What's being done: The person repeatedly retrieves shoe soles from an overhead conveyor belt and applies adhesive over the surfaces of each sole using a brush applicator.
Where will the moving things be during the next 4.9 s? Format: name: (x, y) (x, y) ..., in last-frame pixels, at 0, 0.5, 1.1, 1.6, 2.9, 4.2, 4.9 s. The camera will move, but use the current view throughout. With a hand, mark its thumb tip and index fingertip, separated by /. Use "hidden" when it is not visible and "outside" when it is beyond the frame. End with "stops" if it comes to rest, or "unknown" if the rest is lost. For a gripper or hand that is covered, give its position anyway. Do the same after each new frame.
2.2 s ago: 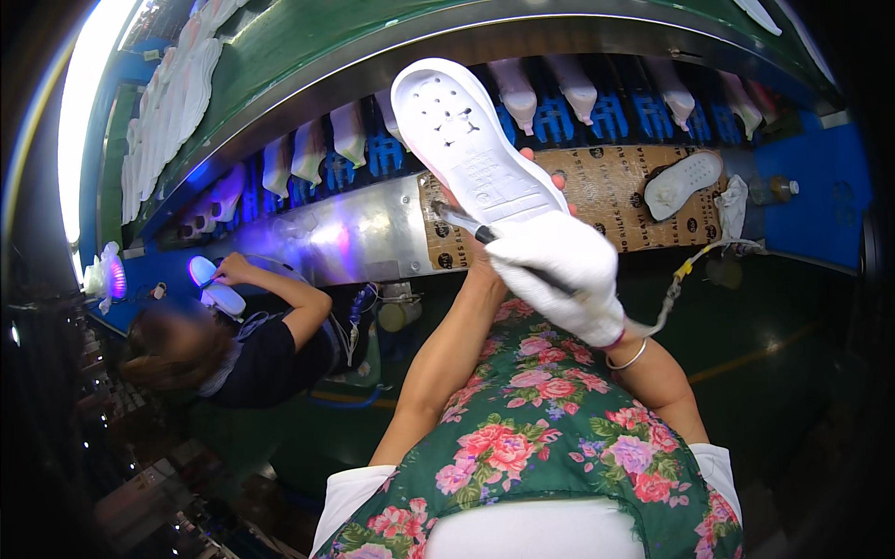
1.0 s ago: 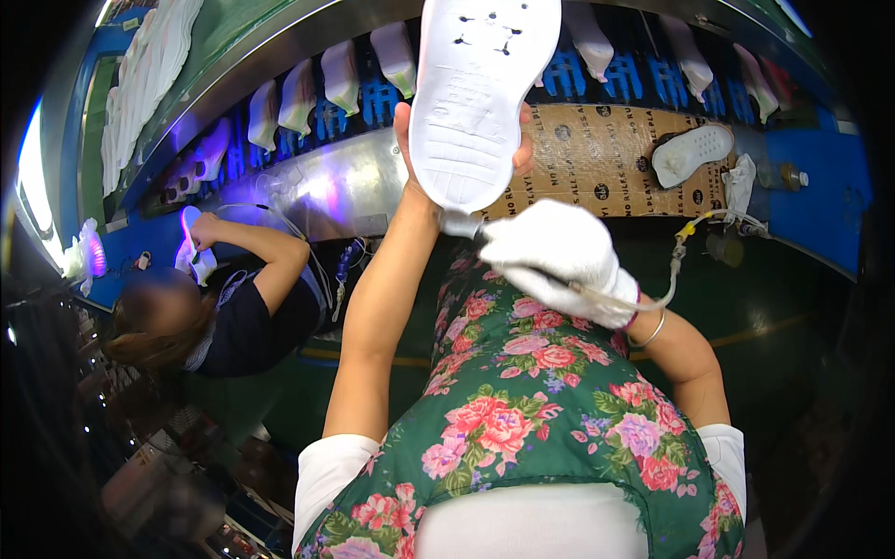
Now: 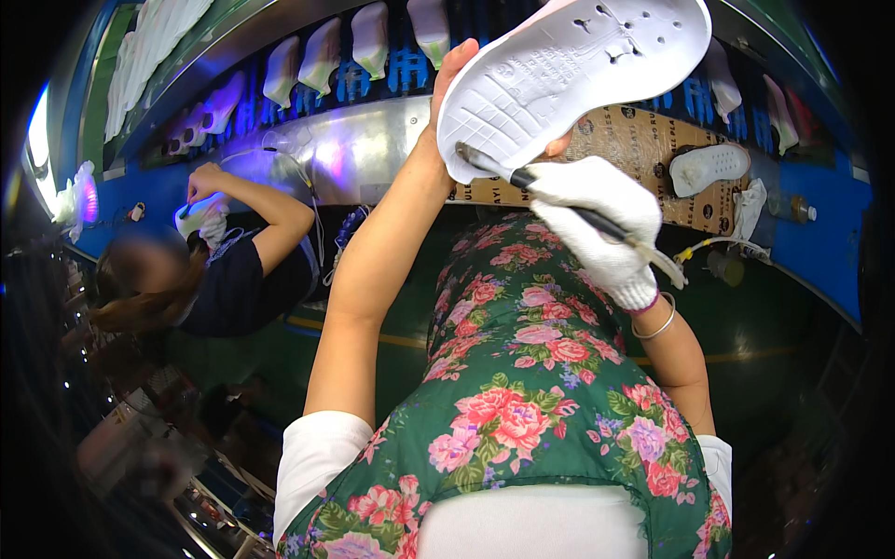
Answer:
adhesive brush with black handle and tube: (534, 183) (548, 162) (624, 150) (549, 178) (549, 169) (520, 134) (482, 180)
white shoe sole: (566, 73) (509, 92) (343, 5) outside outside outside hidden
white shoe sole: hidden hidden outside outside (505, 229) (446, 184) (399, 126)
left hand: (449, 41)/(565, 57) (438, 85)/(517, 75) (255, 100)/outside outside (455, 174)/(554, 182) (423, 141)/(515, 121) (343, 147)/(470, 109)
right hand: (541, 209)/(539, 186) (560, 180)/(556, 154) (636, 155)/(637, 136) (558, 176)/(557, 164) (561, 186)/(559, 163) (530, 156)/(530, 141) (504, 218)/(485, 202)

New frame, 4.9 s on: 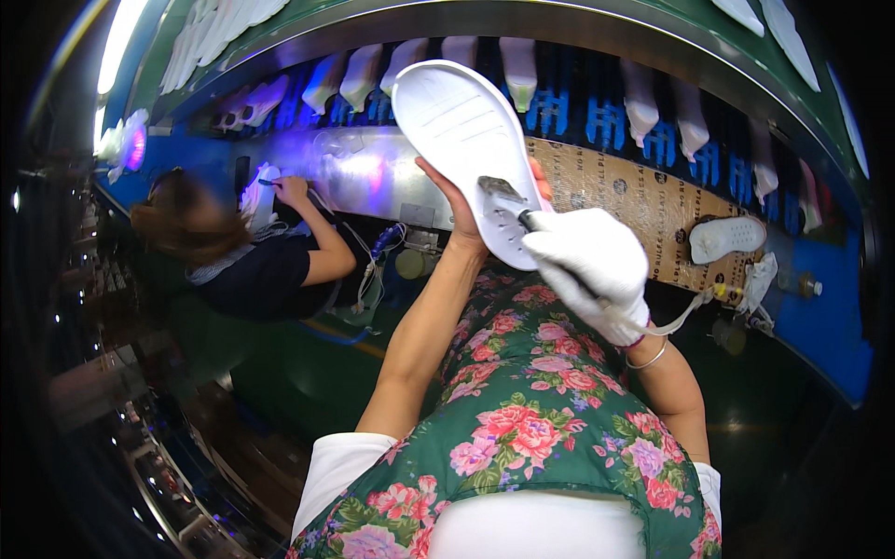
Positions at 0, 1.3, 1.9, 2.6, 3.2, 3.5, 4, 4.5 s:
adhesive brush with black handle and tube: (531, 222) (519, 248) (510, 243) (540, 236) (548, 242) (603, 181) (569, 222) (582, 192)
white shoe sole: (473, 161) (538, 143) (559, 185) (545, 194) (535, 182) (543, 175) (550, 199) (548, 185)
left hand: (409, 165)/(528, 157) (468, 98)/(564, 131) (590, 139)/(575, 172) (589, 160)/(565, 170) (574, 134)/(575, 164) (525, 142)/(585, 171) (490, 183)/(540, 175) (477, 187)/(562, 159)
right hand: (543, 258)/(531, 241) (535, 284)/(518, 263) (530, 277)/(517, 266) (549, 258)/(543, 246) (560, 254)/(556, 233) (612, 193)/(613, 170) (579, 246)/(578, 230) (588, 225)/(591, 210)

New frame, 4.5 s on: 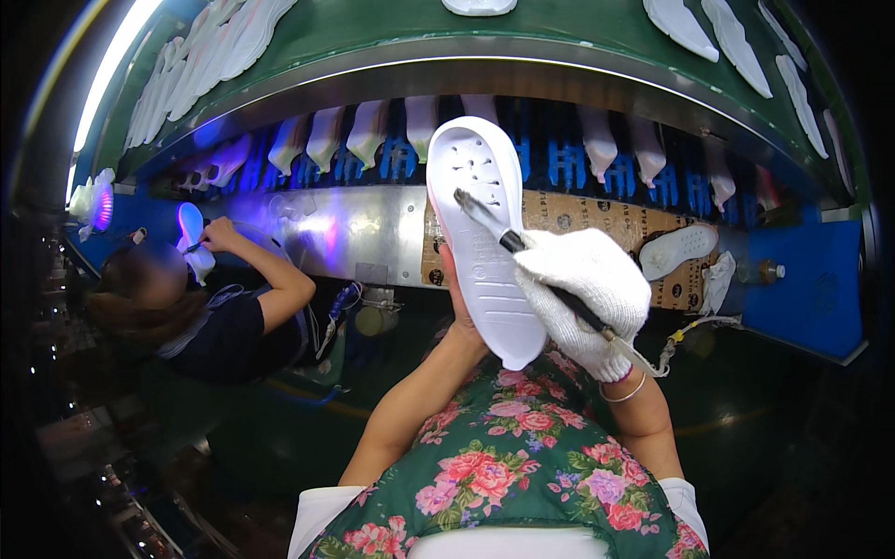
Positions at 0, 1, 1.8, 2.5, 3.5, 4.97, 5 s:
adhesive brush with black handle and tube: (516, 245) (511, 232) (522, 224) (487, 277) (497, 292) (556, 295) (561, 295)
white shoe sole: (485, 240) (501, 212) (474, 192) (472, 175) (518, 192) (485, 213) (490, 216)
left hand: (423, 246)/(503, 210) (452, 224)/(524, 198) (410, 206)/(497, 170) (415, 188)/(504, 158) (417, 171)/(530, 182) (423, 212)/(497, 205) (428, 215)/(500, 208)
right hand: (526, 274)/(525, 261) (531, 255)/(533, 232) (534, 249)/(536, 231) (504, 304)/(491, 293) (508, 313)/(506, 299) (573, 307)/(574, 291) (581, 303)/(584, 287)

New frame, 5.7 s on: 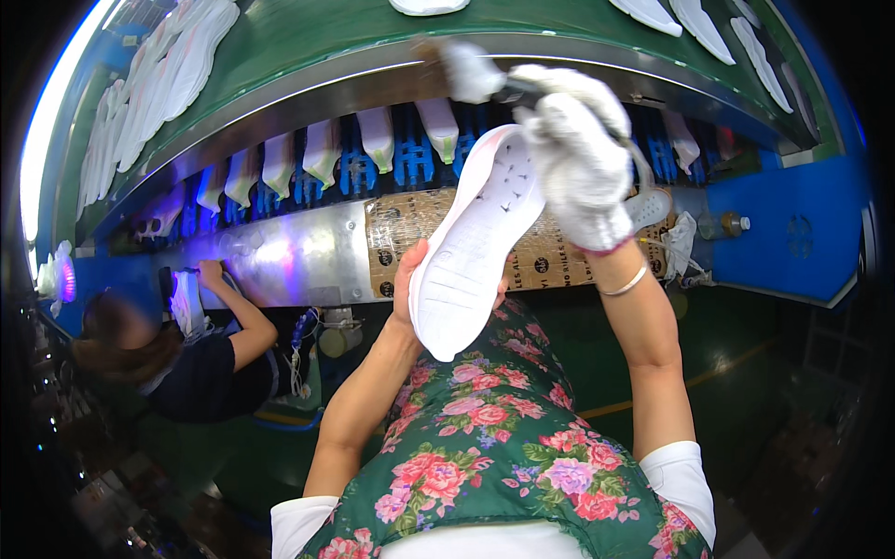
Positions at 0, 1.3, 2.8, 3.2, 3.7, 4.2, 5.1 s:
adhesive brush with black handle and tube: (520, 91) (615, 228) (547, 273) (537, 262) (510, 240) (502, 256) (454, 220)
white shoe sole: (478, 240) (380, 251) outside outside outside outside hidden
white shoe sole: hidden (192, 62) (192, 62) (192, 62) (194, 70) (277, 301) (452, 276)
left hand: (413, 235)/(499, 228) (304, 268)/(414, 198) outside (254, 9)/outside (197, 124)/(193, 122) (190, 290)/(190, 260) (384, 273)/(479, 247)
right hand: (559, 112)/(545, 83) (633, 238)/(628, 223) (560, 279)/(560, 264) (549, 266)/(548, 251) (526, 239)/(518, 225) (517, 265)/(511, 242) (464, 251)/(460, 236)

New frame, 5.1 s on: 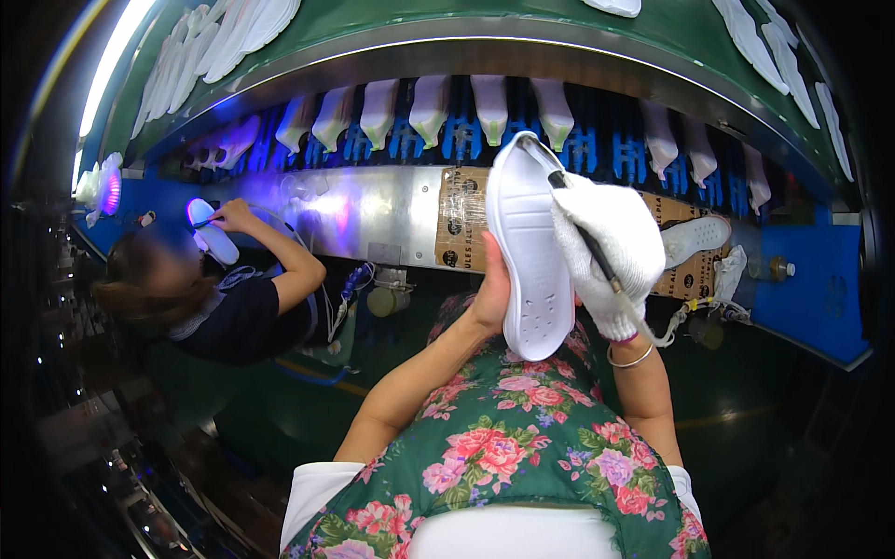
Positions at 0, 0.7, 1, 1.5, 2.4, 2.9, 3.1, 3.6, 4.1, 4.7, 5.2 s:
adhesive brush with black handle and tube: (559, 183) (523, 218) (507, 241) (472, 281) (470, 265) (466, 284) (477, 270) (482, 269) (574, 195) (527, 243) (550, 194)
white shoe sole: (531, 246) (490, 226) (465, 210) (442, 175) (500, 166) (518, 217) (517, 220) (507, 209) (519, 191) (499, 215) (533, 223)
left hand: (468, 227)/(558, 227) (427, 206)/(505, 184) (397, 201)/(494, 185) (375, 174)/(481, 168) (450, 119)/(531, 156) (538, 171)/(527, 193) (550, 180)/(538, 188) (549, 176)/(518, 195) (499, 163)/(547, 187) (423, 244)/(497, 204) (483, 229)/(544, 213)
right hand: (560, 216)/(564, 198) (533, 256)/(527, 237) (520, 275)/(512, 253) (494, 306)/(485, 295) (480, 299)/(470, 289) (485, 306)/(478, 292) (494, 295)/(484, 282) (498, 299)/(482, 290) (586, 210)/(587, 190) (538, 272)/(536, 248) (559, 241)/(553, 207)

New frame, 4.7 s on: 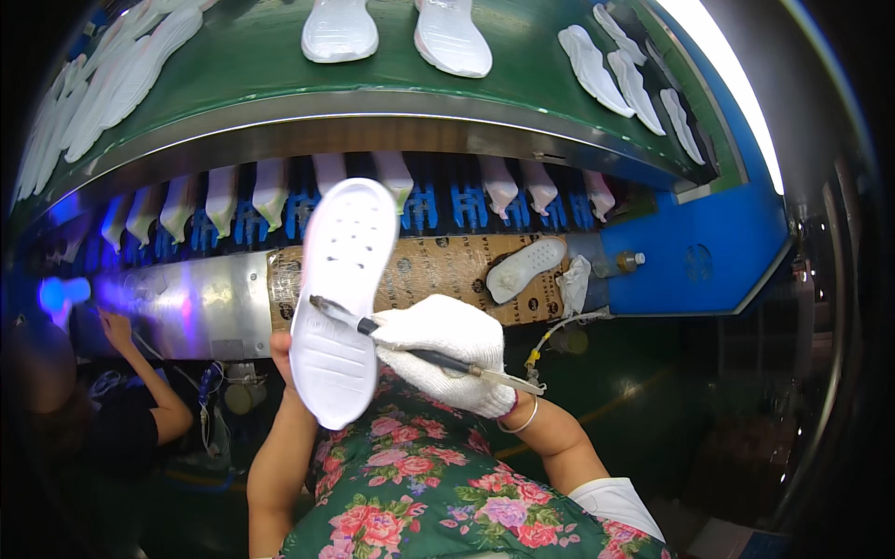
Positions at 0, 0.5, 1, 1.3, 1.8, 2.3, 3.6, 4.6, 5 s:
adhesive brush with black handle and tube: (371, 328) (383, 278) (357, 293) (347, 297) (351, 298) (330, 365) (333, 372) (377, 309) (375, 330)
white shoe sole: (340, 300) (374, 299) (366, 283) (347, 270) (306, 249) (300, 240) (328, 236) (275, 48) (275, 48)
left hand: (275, 343)/(336, 288) (329, 316)/(384, 284) (329, 302)/(394, 278) (310, 285)/(377, 255) (255, 278)/(338, 231) (239, 262)/(320, 219) (251, 229)/(342, 219) (230, 99)/(319, 86) (140, 118)/(134, 107)
right hand: (388, 352)/(381, 332) (401, 320)/(388, 291) (371, 321)/(366, 306) (362, 329)/(353, 312) (367, 323)/(358, 306) (355, 379)/(344, 365) (354, 382)/(344, 365) (389, 313)/(388, 299) (386, 326)/(383, 314)

